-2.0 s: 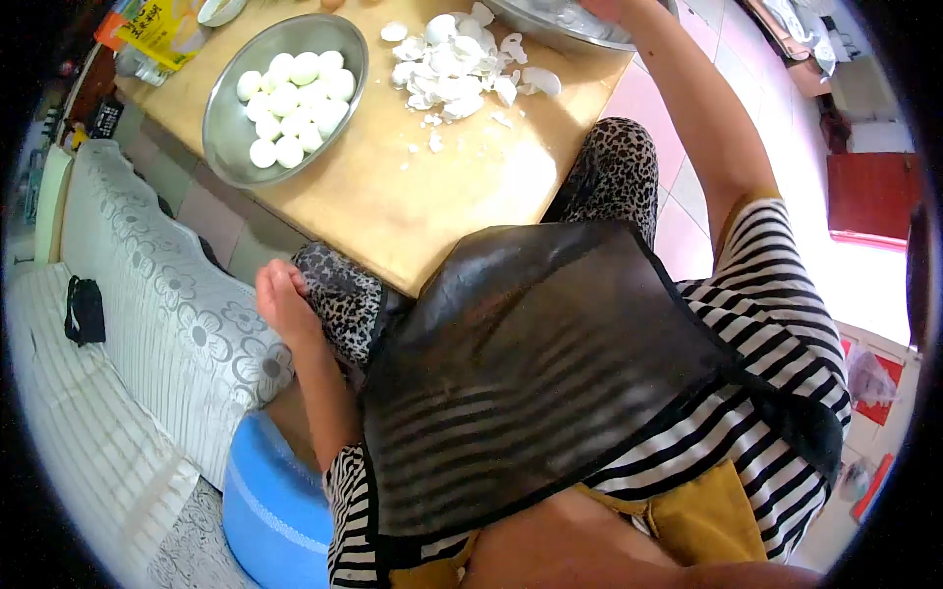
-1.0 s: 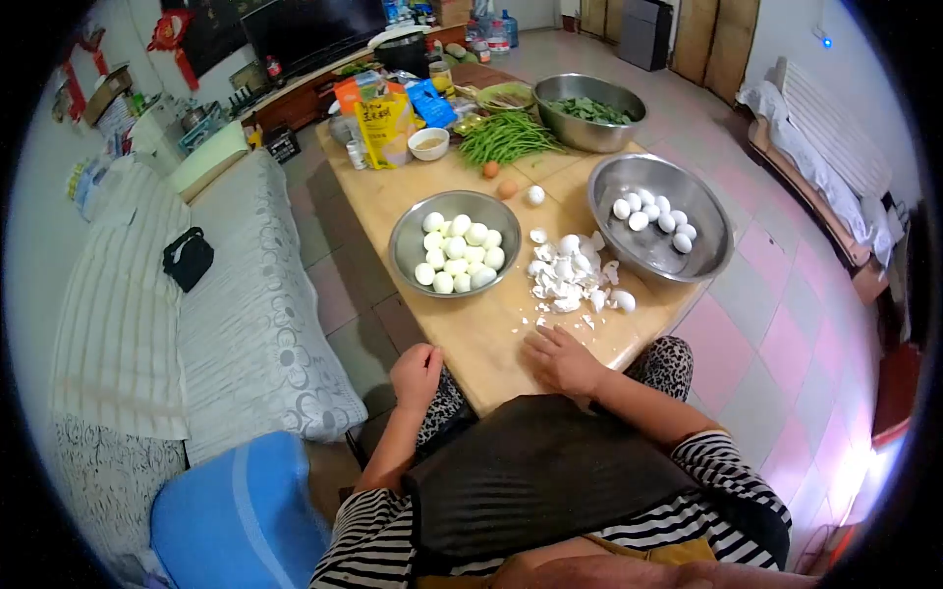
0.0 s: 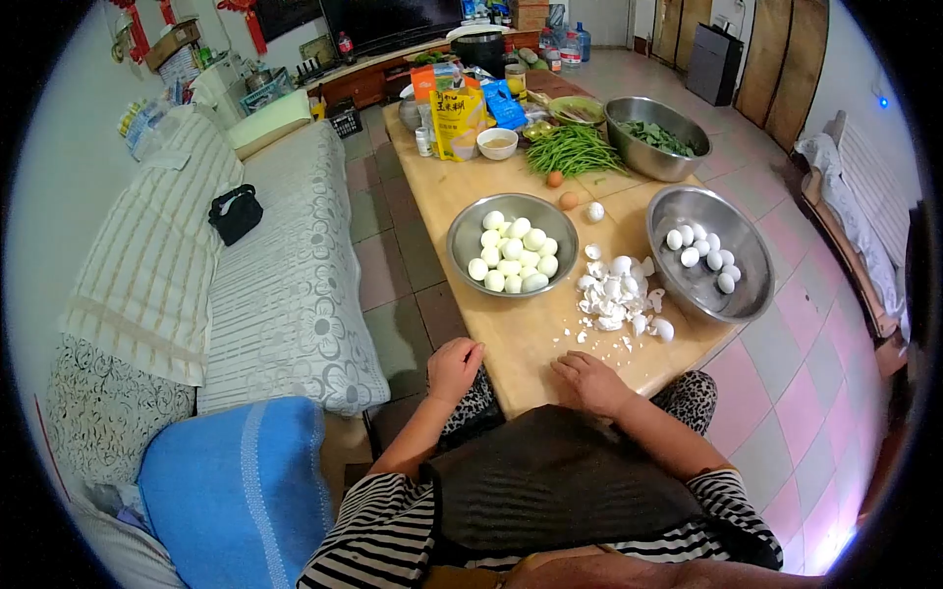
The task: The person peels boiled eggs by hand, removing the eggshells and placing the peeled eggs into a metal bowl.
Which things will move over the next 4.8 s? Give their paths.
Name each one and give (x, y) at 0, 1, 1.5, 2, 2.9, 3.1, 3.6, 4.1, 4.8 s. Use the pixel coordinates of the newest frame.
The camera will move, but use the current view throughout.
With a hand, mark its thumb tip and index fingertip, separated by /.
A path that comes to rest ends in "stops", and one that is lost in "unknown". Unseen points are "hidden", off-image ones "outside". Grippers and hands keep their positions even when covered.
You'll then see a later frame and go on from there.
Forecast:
white boiled egg: (577, 356) (596, 310) (605, 267) (600, 277) (604, 286) (606, 290) (608, 284) (605, 279) (602, 276)
left hand: (481, 346)/(473, 351) (572, 334)/(569, 304) (612, 279)/(609, 254) (606, 291)/(604, 266) (613, 300)/(608, 274) (612, 303)/(606, 274) (609, 294)/(607, 272) (610, 290)/(606, 272) (604, 280)/(602, 269)
right hand: (564, 390)/(556, 364) (585, 319)/(592, 292) (619, 272)/(622, 254) (610, 283)/(609, 269) (614, 277)/(617, 275) (619, 273)/(622, 272) (633, 269)/(633, 265) (611, 279)/(612, 271) (627, 273)/(623, 268)

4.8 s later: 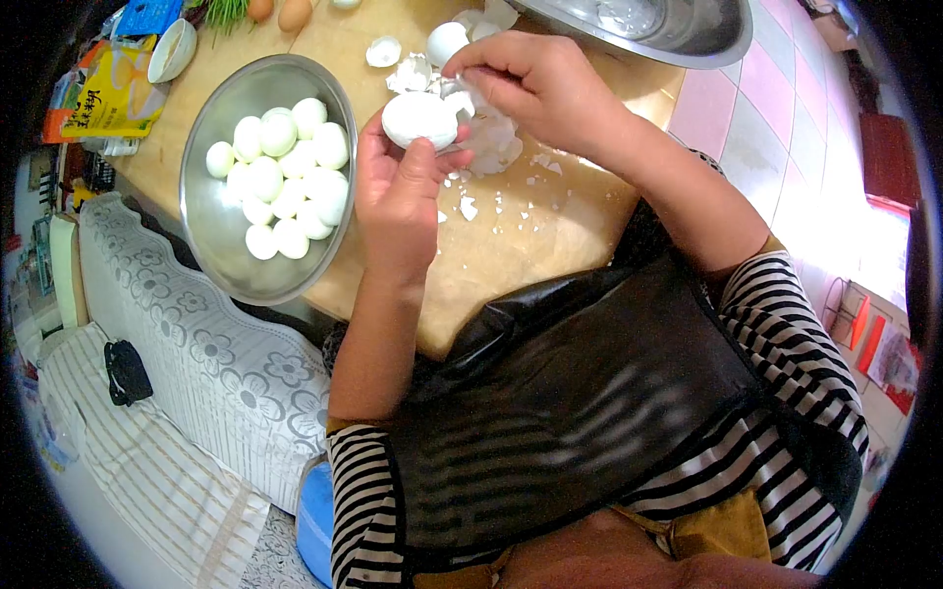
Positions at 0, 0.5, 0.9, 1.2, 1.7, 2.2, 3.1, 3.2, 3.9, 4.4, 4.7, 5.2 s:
white boiled egg: (420, 121) (427, 113) (422, 127) (428, 130) (429, 126) (430, 129) (446, 130) (441, 126) (431, 144) stops
left hand: (428, 135)/(411, 101) (414, 131)/(418, 98) (430, 144)/(418, 108) (427, 143)/(423, 108) (431, 140)/(419, 101) (442, 145)/(414, 108) (442, 144)/(427, 107) (435, 139)/(426, 105) (463, 150)/(428, 110) (472, 157)/(428, 115) (469, 157)/(430, 114) (471, 148)/(431, 110)
right hand: (469, 79)/(452, 70) (453, 105)/(438, 62) (445, 142)/(410, 97) (455, 120)/(421, 97) (472, 73)/(470, 59) (461, 124)/(445, 98) (472, 65)/(475, 58) (472, 58)/(485, 55) (457, 123)/(435, 101) (451, 155)/(422, 118) (453, 158)/(419, 123) (455, 136)/(427, 114)

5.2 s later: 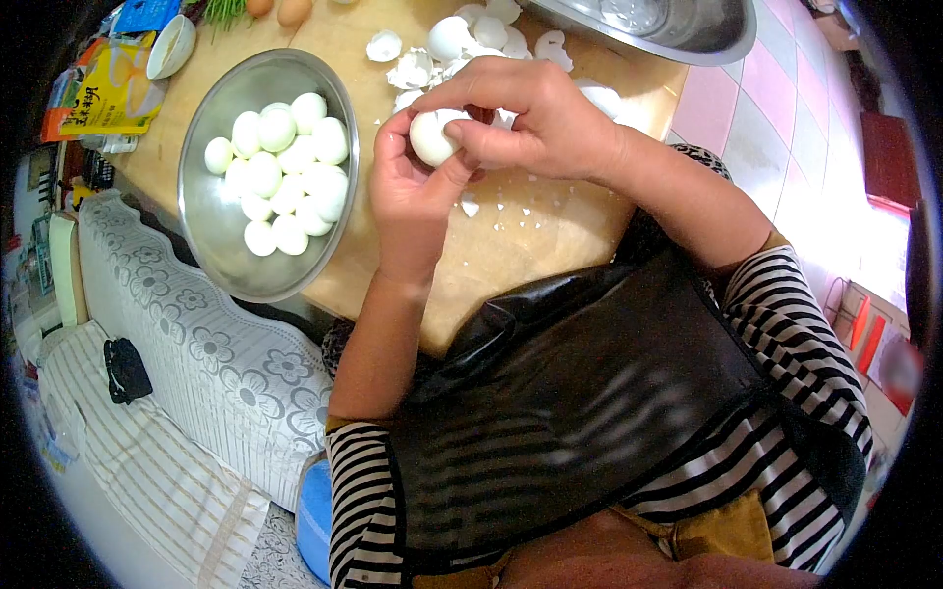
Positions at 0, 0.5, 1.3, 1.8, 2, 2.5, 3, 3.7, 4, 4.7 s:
white boiled egg: (439, 137) (439, 117) (422, 134) (422, 136) (425, 137) (428, 137) (417, 150) (422, 175) (420, 166) (283, 206)
left hand: (474, 142)/(432, 104) (446, 137)/(428, 97) (389, 123)/(422, 89) (396, 126)/(413, 84) (402, 130)/(416, 83) (407, 129)/(421, 84) (355, 136)/(409, 79) (375, 152)/(401, 82) (329, 147)/(384, 93) (448, 146)/(456, 107)
right hand: (457, 130)/(429, 108) (465, 75)/(448, 72) (505, 28)/(486, 1) (459, 124)/(442, 84) (456, 136)/(441, 104) (457, 126)/(444, 101) (483, 61)/(475, 39) (443, 211)/(408, 130) (418, 213)/(382, 162) (482, 115)/(439, 81)

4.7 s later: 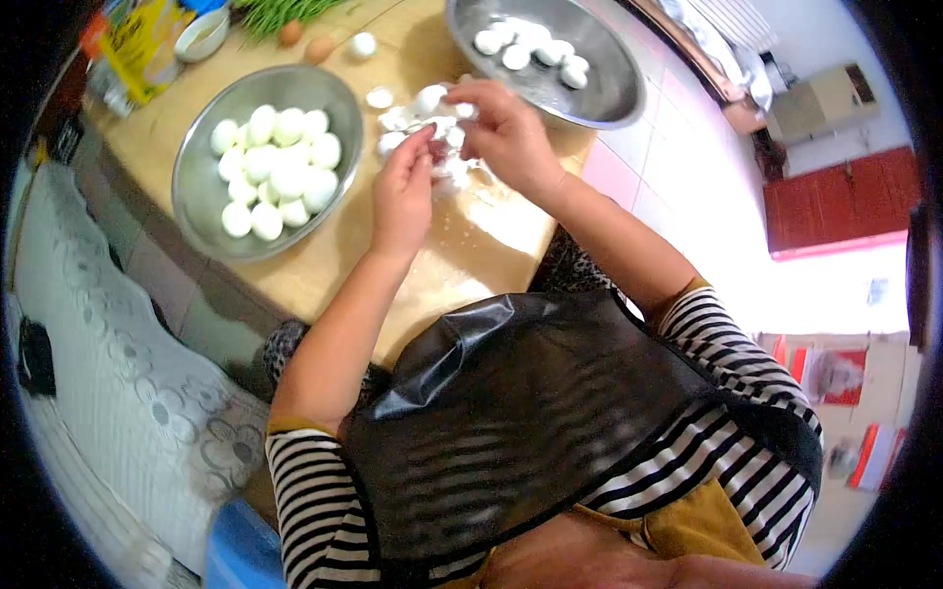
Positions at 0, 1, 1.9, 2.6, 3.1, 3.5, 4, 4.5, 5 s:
white boiled egg: (516, 57) (513, 72) (459, 233) (456, 253) (461, 250) (459, 243) (457, 234) (420, 108) (413, 141)
left hand: (430, 157)/(440, 133) (438, 164)/(449, 148) (317, 335)/(316, 320) (318, 339)/(318, 327) (321, 341)/(321, 329) (321, 341)/(321, 330) (349, 313)/(343, 291) (452, 120)/(417, 79) (438, 150)/(409, 111)
right hand: (463, 131)/(445, 104) (505, 73)/(514, 52) (479, 259)/(468, 222) (467, 248)/(461, 214) (471, 284)/(459, 249) (472, 290)/(442, 272) (470, 254)/(455, 219) (429, 111)/(434, 75) (437, 122)/(427, 107)

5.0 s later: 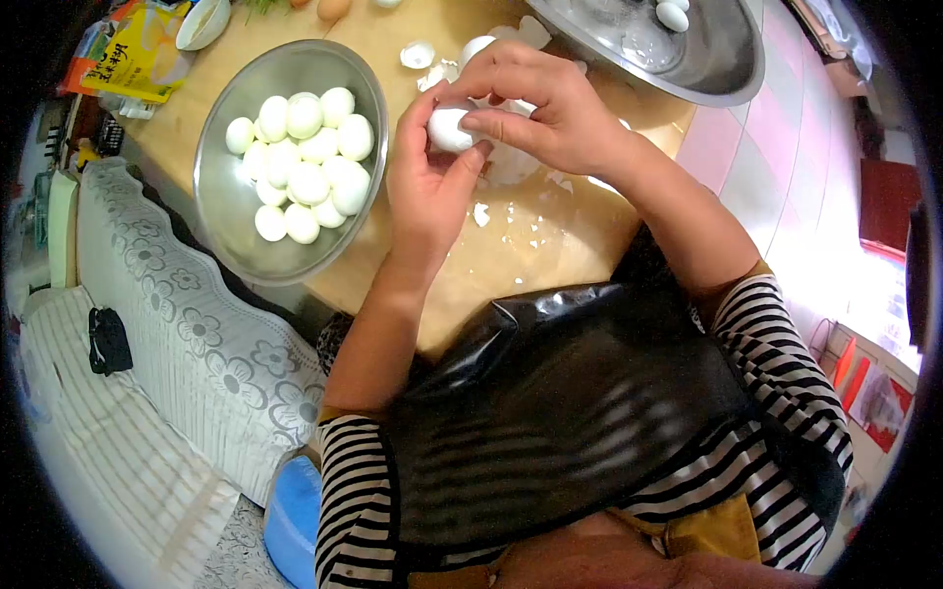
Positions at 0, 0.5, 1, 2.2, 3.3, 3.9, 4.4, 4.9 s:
white boiled egg: (454, 125) (460, 133) (460, 132) (463, 135) (459, 133) (476, 136) (455, 128) (461, 136)
left hand: (485, 143)/(441, 89) (489, 154)/(450, 93) (488, 157)/(455, 97) (492, 156)/(463, 101) (488, 151)/(447, 88) (482, 157)/(463, 108) (455, 141)/(454, 96) (492, 155)/(437, 98)
right hand: (472, 119)/(456, 95) (487, 135)/(486, 114) (487, 143)/(494, 123) (497, 137)/(497, 125) (479, 123)/(465, 109) (506, 79)/(503, 70) (536, 55)/(529, 47) (520, 86)/(524, 74)

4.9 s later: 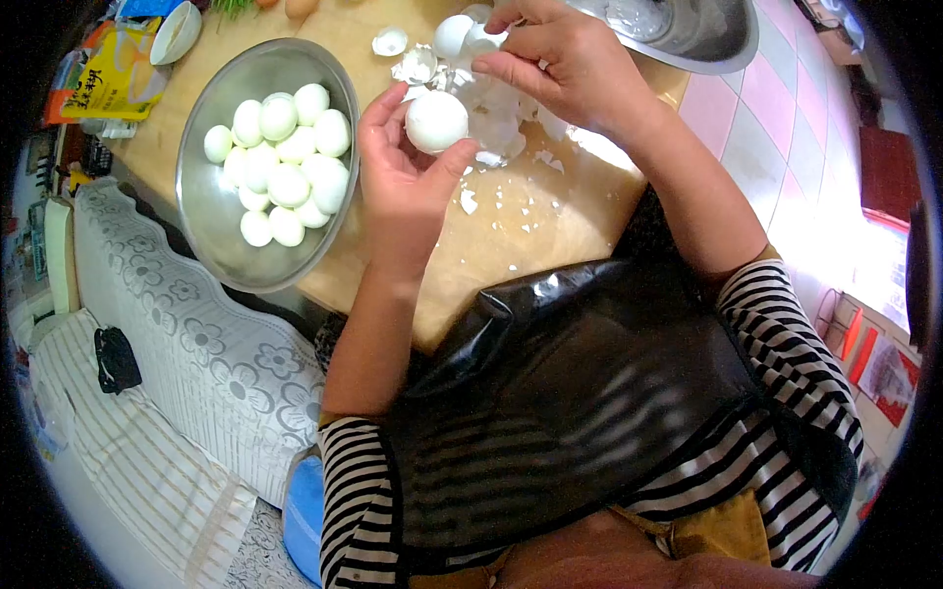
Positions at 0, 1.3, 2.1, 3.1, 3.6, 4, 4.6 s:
white boiled egg: (436, 122) (453, 128) (430, 109) (438, 116) (435, 105) (442, 86) (443, 76)
large white eggshell piece: hidden hidden hidden (496, 79) (483, 68) (503, 47) (511, 63)
left hand: (470, 139)/(407, 85) (482, 146)/(427, 105) (416, 123)/(416, 91) (454, 132)/(425, 100) (443, 131)/(409, 90) (451, 131)/(420, 90) (391, 121)/(420, 94)
right hand: (494, 64)/(498, 50) (484, 82)/(481, 64) (498, 79)/(487, 41) (497, 84)/(486, 58) (463, 80)/(442, 86) (483, 57)/(438, 64) (472, 85)/(458, 49)

